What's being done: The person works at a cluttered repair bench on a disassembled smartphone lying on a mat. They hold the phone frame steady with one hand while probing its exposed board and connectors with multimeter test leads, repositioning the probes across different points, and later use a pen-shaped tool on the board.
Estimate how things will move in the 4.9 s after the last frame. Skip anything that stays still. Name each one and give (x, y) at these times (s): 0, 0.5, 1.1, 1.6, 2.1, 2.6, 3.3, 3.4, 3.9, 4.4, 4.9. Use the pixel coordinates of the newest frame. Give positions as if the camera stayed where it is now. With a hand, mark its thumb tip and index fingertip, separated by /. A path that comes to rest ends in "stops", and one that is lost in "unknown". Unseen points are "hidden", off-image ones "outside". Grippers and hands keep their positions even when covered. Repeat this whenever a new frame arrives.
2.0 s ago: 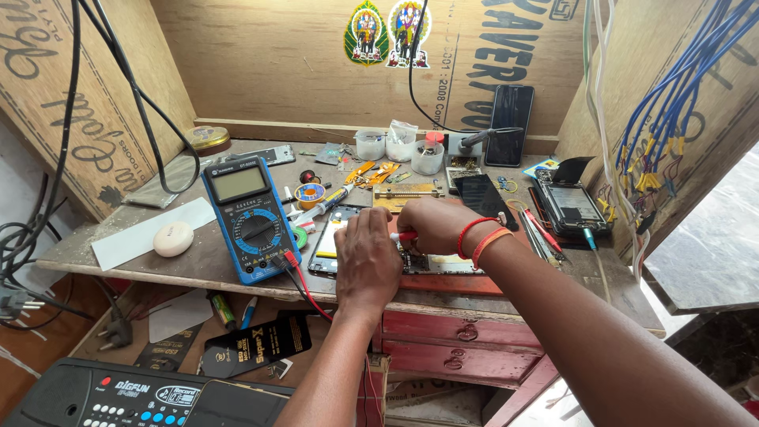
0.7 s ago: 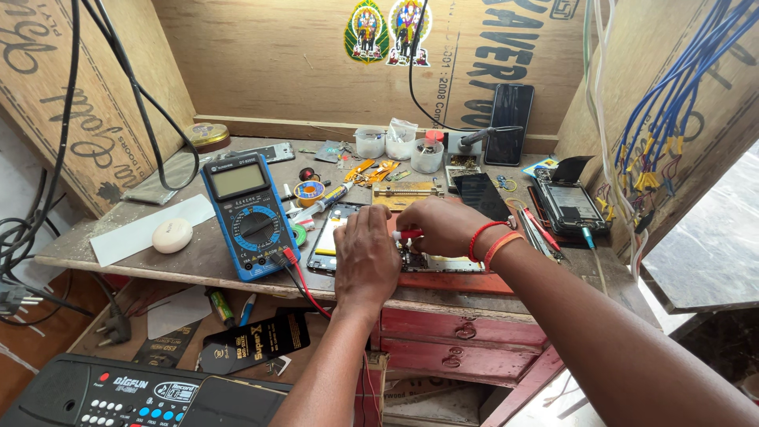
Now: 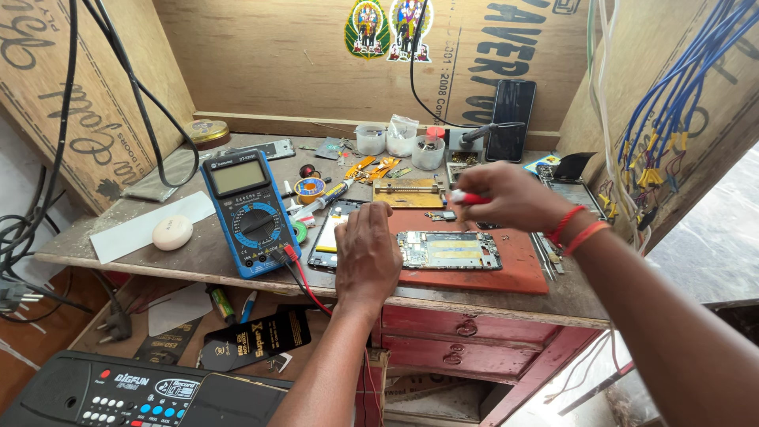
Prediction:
red precision screwdriver with white cap: (473, 198) (496, 193) (466, 189) (478, 196) (441, 212) (439, 215) (432, 216) (430, 214) (411, 209) stops
left hand: (387, 233)/(387, 212) (384, 234)/(385, 214) (386, 234)/(386, 213) (389, 232)/(394, 232) (390, 234)/(396, 244) stops
right hand: (456, 210)/(459, 209) (479, 210)/(477, 206) (450, 201)/(450, 198) (477, 184)/(464, 196) (429, 203)/(432, 215) (428, 205)/(432, 217) (413, 215)/(423, 205) (412, 219)/(443, 180) (400, 218)/(414, 178) (415, 213)/(422, 177) (408, 216)/(422, 175)

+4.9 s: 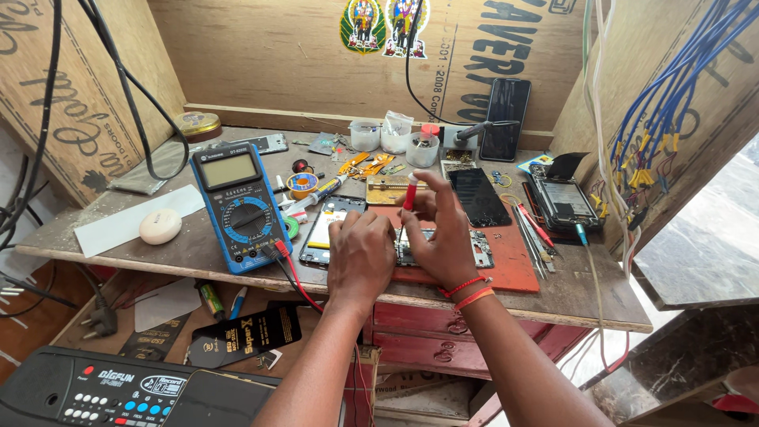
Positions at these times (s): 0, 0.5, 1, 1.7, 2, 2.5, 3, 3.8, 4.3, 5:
red precision screwdriver with white cap: (408, 203) (407, 202) (410, 200) (407, 201) (411, 200) (412, 200) (429, 193) (423, 204) (405, 235) hidden
left hand: (388, 230)/(389, 236) (388, 230)/(388, 234) (386, 230)/(388, 237) (385, 231)/(388, 238) (384, 232)/(387, 239) (384, 231)/(388, 239) (389, 233)/(393, 240) (379, 228)/(380, 200) (379, 227)/(378, 194) (374, 223)/(369, 190)
right hand: (401, 214)/(416, 172) (396, 218)/(418, 173) (402, 216)/(419, 170) (400, 218)/(415, 172) (406, 217)/(422, 174) (407, 211)/(427, 170) (422, 199)/(450, 165) (412, 213)/(409, 199) (408, 246)/(410, 237) (405, 244)/(407, 236)

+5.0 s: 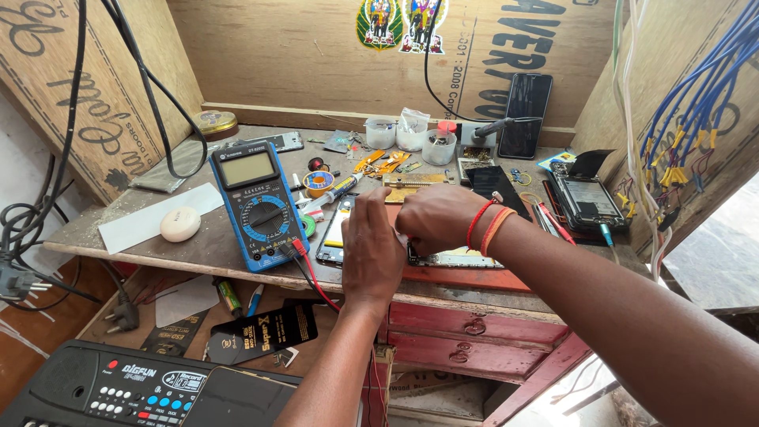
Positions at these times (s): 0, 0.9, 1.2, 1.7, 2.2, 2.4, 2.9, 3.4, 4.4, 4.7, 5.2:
red precision screwdriver with white cap: hidden (419, 229) (427, 224) (447, 214) (447, 215) (456, 213) (458, 206) (447, 181) (460, 186) (462, 202) (439, 240)
right hand: (421, 242)/(423, 235) (420, 244)/(417, 230) (423, 240)/(422, 233) (435, 232)/(434, 229) (432, 236)/(430, 236) (439, 238)/(439, 240) (439, 217)/(437, 217) (444, 162)/(432, 170) (460, 167)/(447, 176) (444, 215)/(450, 217) (439, 249)/(440, 243)

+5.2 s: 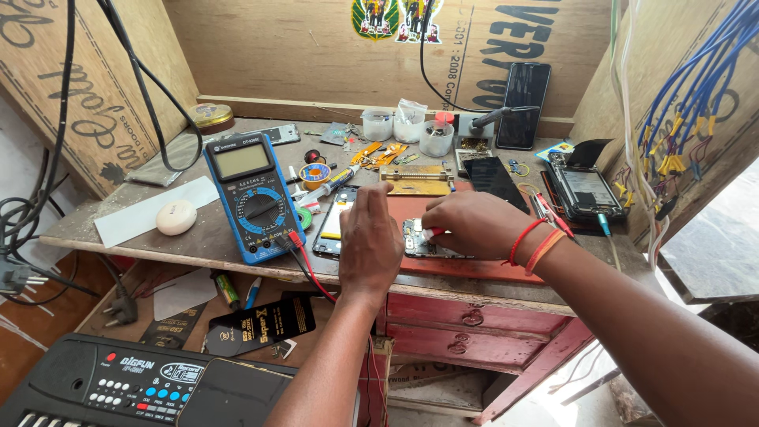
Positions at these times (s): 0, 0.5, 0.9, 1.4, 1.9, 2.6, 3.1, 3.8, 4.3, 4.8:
red precision screwdriver with white cap: (436, 231) (507, 212) (530, 208) (529, 212) (527, 201) (463, 196) (458, 196) (447, 190) stops
left hand: (386, 217)/(386, 184) (388, 216)/(388, 185) (386, 216)/(388, 185) (386, 216)/(388, 185) (386, 216)/(388, 186) (403, 226)/(409, 233) stops
right hand: (436, 241)/(438, 234) (499, 221)/(506, 216) (523, 219)/(527, 212) (524, 223)/(525, 216) (514, 207)/(518, 198) (468, 181)/(485, 166) (457, 185)/(474, 168) (442, 206)/(456, 159) (437, 208)/(455, 158) (432, 213)/(454, 162)

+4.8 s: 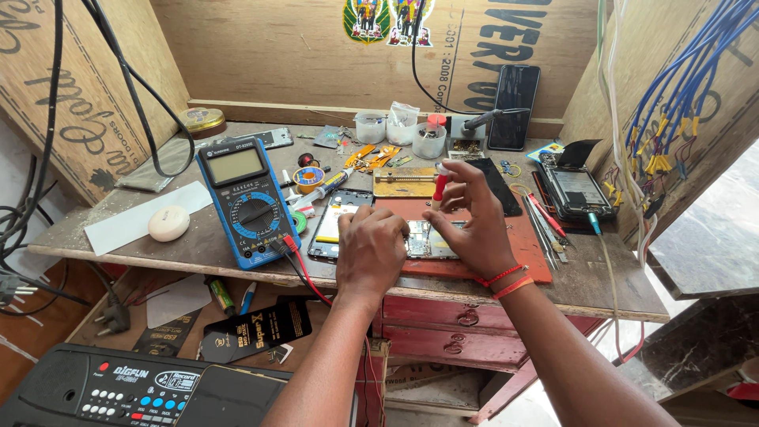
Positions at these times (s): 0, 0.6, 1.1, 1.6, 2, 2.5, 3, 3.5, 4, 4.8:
red precision screwdriver with white cap: (438, 193) (451, 188) (443, 217) (434, 236) (429, 241) (422, 244) (442, 218) (519, 210) (533, 217) (515, 207)
right hand: (426, 215)/(447, 164) (446, 201)/(465, 157) (441, 229)/(437, 217) (440, 246)/(433, 232) (436, 241)/(430, 230) (435, 240)/(426, 226) (452, 226)/(445, 210) (520, 221)/(526, 210) (526, 233)/(533, 220) (516, 217)/(513, 210)

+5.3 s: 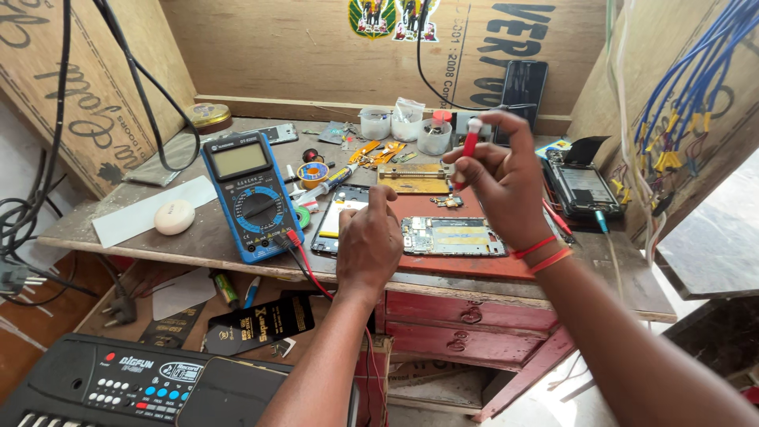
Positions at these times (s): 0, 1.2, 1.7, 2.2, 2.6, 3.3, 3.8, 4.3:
red precision screwdriver with white cap: (466, 155) (436, 204) (433, 205) (431, 206) (418, 216) (422, 205) stops
left hand: (386, 215)/(389, 196) (398, 221)/(401, 235) (399, 221)/(402, 236) (399, 222)/(402, 235) (405, 220)/(402, 229) (398, 223)/(402, 228) stops
right hand: (460, 159)/(480, 121) (426, 212)/(446, 177) (425, 213)/(443, 177) (419, 217)/(440, 178) (413, 231)/(419, 188) (415, 229)/(425, 171) (411, 230)/(427, 170) (418, 227)/(432, 168)

